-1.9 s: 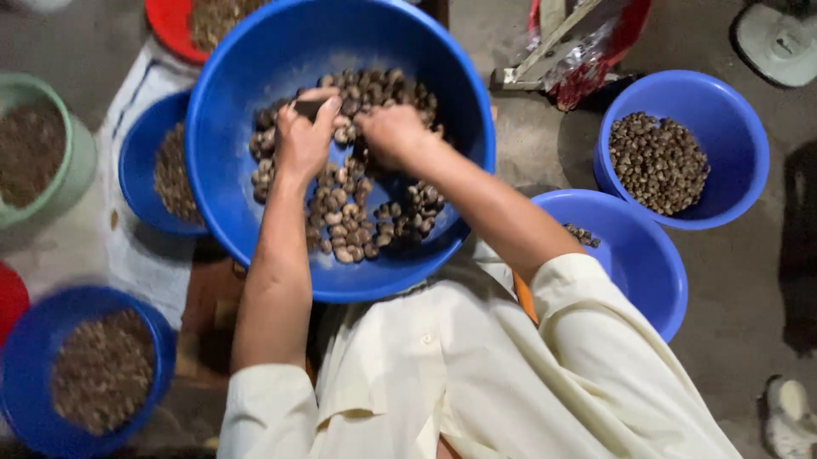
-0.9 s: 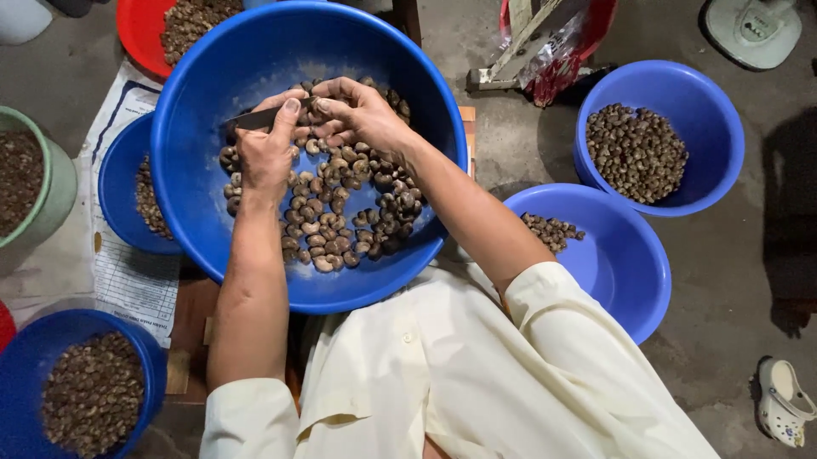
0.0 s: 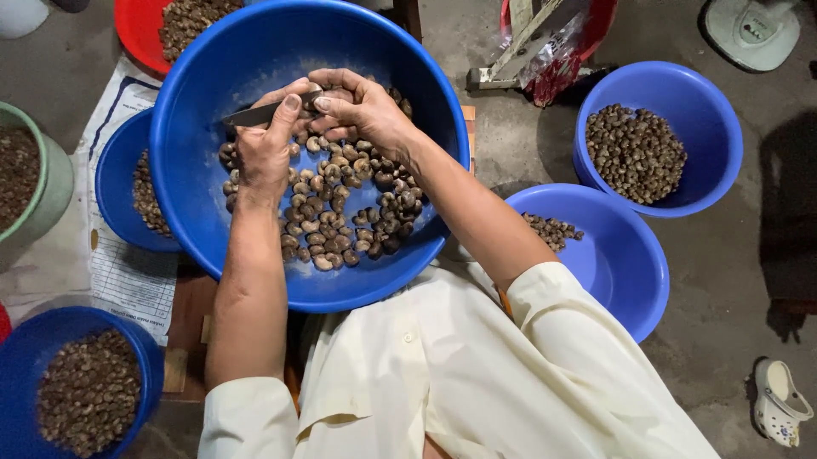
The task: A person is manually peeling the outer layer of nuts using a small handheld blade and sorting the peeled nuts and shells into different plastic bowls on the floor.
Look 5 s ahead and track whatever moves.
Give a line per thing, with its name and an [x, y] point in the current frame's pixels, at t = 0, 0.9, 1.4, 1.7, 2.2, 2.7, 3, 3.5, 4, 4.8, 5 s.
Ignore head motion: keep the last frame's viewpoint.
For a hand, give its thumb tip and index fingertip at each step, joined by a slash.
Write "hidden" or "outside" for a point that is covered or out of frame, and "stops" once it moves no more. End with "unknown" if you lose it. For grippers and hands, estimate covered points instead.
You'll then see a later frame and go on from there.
right hand: [323, 102]/[313, 77] [321, 111]/[315, 91] [319, 109]/[318, 97] [330, 83]/[319, 93] [318, 103]/[308, 85] [314, 108]/[318, 95] [314, 111]/[321, 96] [317, 119]/[328, 99] [318, 116]/[331, 100] [315, 117]/[331, 103] [317, 117]/[329, 109]

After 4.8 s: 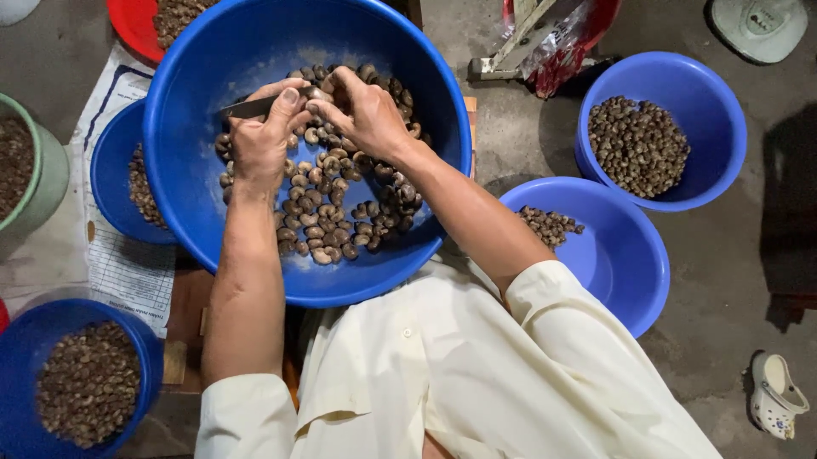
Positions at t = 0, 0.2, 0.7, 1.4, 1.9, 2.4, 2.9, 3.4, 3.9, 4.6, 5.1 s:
right hand: [314, 107]/[330, 93] [316, 107]/[329, 99] [315, 101]/[314, 88] [318, 101]/[312, 76] [322, 102]/[311, 78] [318, 106]/[311, 80] [320, 108]/[316, 81] [316, 111]/[321, 85] [321, 108]/[325, 84] [321, 108]/[318, 79] [319, 104]/[317, 78]

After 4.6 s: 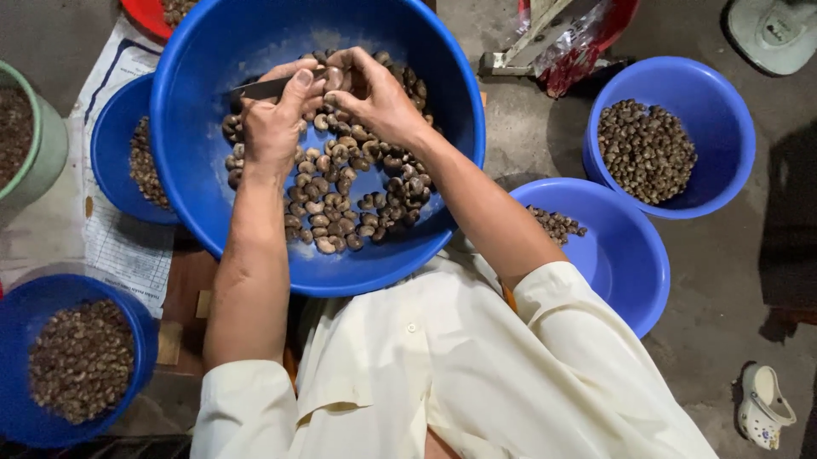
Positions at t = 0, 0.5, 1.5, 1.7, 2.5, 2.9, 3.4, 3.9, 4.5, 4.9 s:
small dark peeling blade: [266, 88] [270, 92] [268, 89] [257, 82] [265, 93] [274, 104] [282, 107] [287, 102] [279, 102] [280, 98]
cashew nut: [332, 78] [335, 74] [369, 45] [469, 54] hidden hidden hidden hidden hidden hidden
left hand: [309, 77]/[309, 62] [313, 83]/[317, 70] [308, 77]/[308, 66] [298, 70]/[297, 57] [299, 85]/[304, 75] [299, 97]/[303, 88] [305, 101]/[308, 89] [307, 92]/[302, 73] [304, 92]/[309, 81] [308, 89]/[310, 76]
right hand: [332, 95]/[332, 65] [332, 91]/[331, 64] [365, 66]/[370, 29] [457, 74]/[479, 27] [546, 204]/[559, 196] [567, 254]/[550, 240] unknown

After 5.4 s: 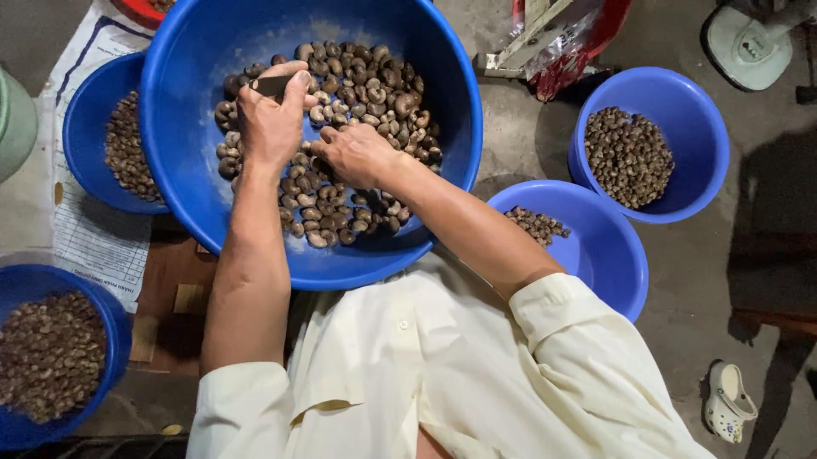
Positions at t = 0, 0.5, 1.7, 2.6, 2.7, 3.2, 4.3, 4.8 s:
small dark peeling blade: [273, 85] [267, 86] [264, 86] [254, 84] [253, 83] [262, 86] stops
right hand: [331, 154]/[317, 143] [331, 80]/[332, 72] [333, 78]/[328, 65] [339, 77]/[332, 60] stops

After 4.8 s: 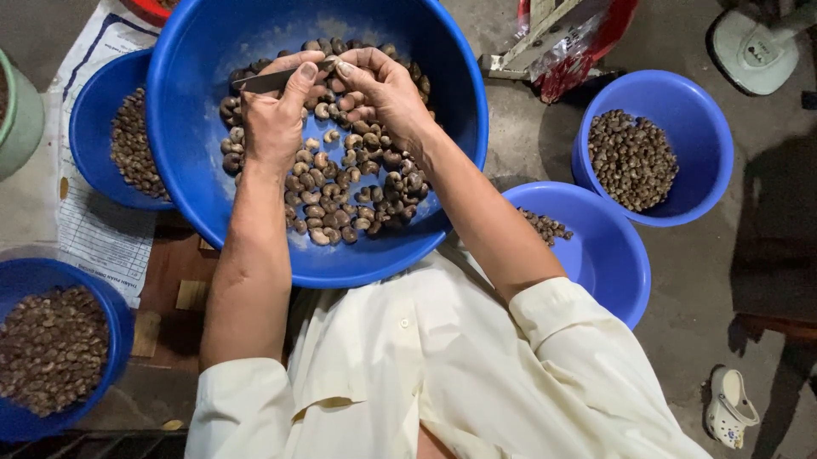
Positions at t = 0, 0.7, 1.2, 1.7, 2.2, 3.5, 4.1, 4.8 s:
cashew nut: [333, 65] [336, 68] [336, 70] [538, 100] hidden hidden hidden hidden
left hand: [313, 69]/[317, 55] [316, 69]/[321, 56] [314, 67]/[317, 54] [296, 64]/[306, 62] [306, 74]/[310, 65] [295, 69]/[297, 59] [306, 74]/[310, 65] [299, 71]/[303, 62]
right hand: [344, 67]/[340, 63] [343, 66]/[337, 60] [343, 74]/[339, 58] [535, 113]/[541, 99] [544, 206]/[547, 202] [326, 74]/[332, 75] [326, 82]/[321, 80] [330, 78]/[325, 76]

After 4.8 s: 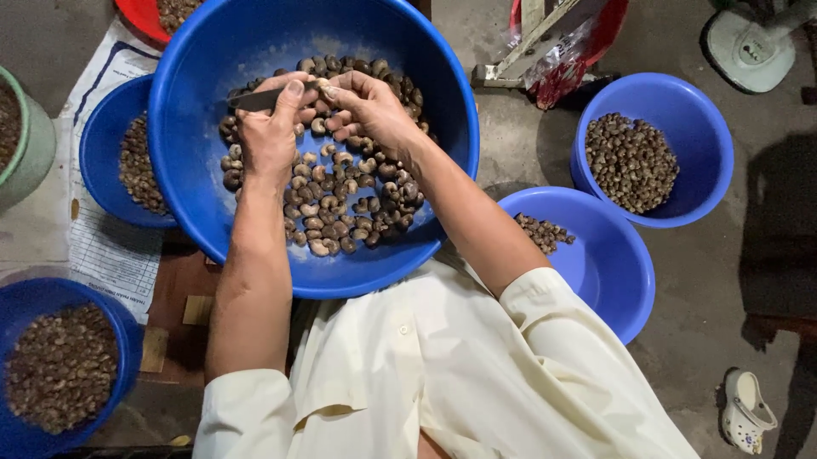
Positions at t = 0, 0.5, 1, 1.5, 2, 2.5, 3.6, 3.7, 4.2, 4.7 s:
cashew nut: [324, 88] [323, 90] [321, 90] [325, 94] [484, 130] hidden hidden hidden hidden hidden
left hand: [300, 86]/[304, 77] [298, 86]/[302, 76] [297, 85]/[301, 74] [307, 88]/[311, 79] [287, 84]/[293, 82] [301, 87]/[303, 69] [287, 87]/[298, 89] [281, 82]/[295, 84] [289, 84]/[292, 73] [304, 83]/[310, 72]
right hand: [330, 91]/[325, 90] [331, 91]/[328, 90] [329, 99]/[327, 89] [329, 108]/[327, 85] [482, 142]/[486, 127] [523, 220]/[533, 215] [341, 181]/[321, 169] [344, 180]/[316, 161] [326, 106]/[332, 105] [327, 92]/[319, 84]

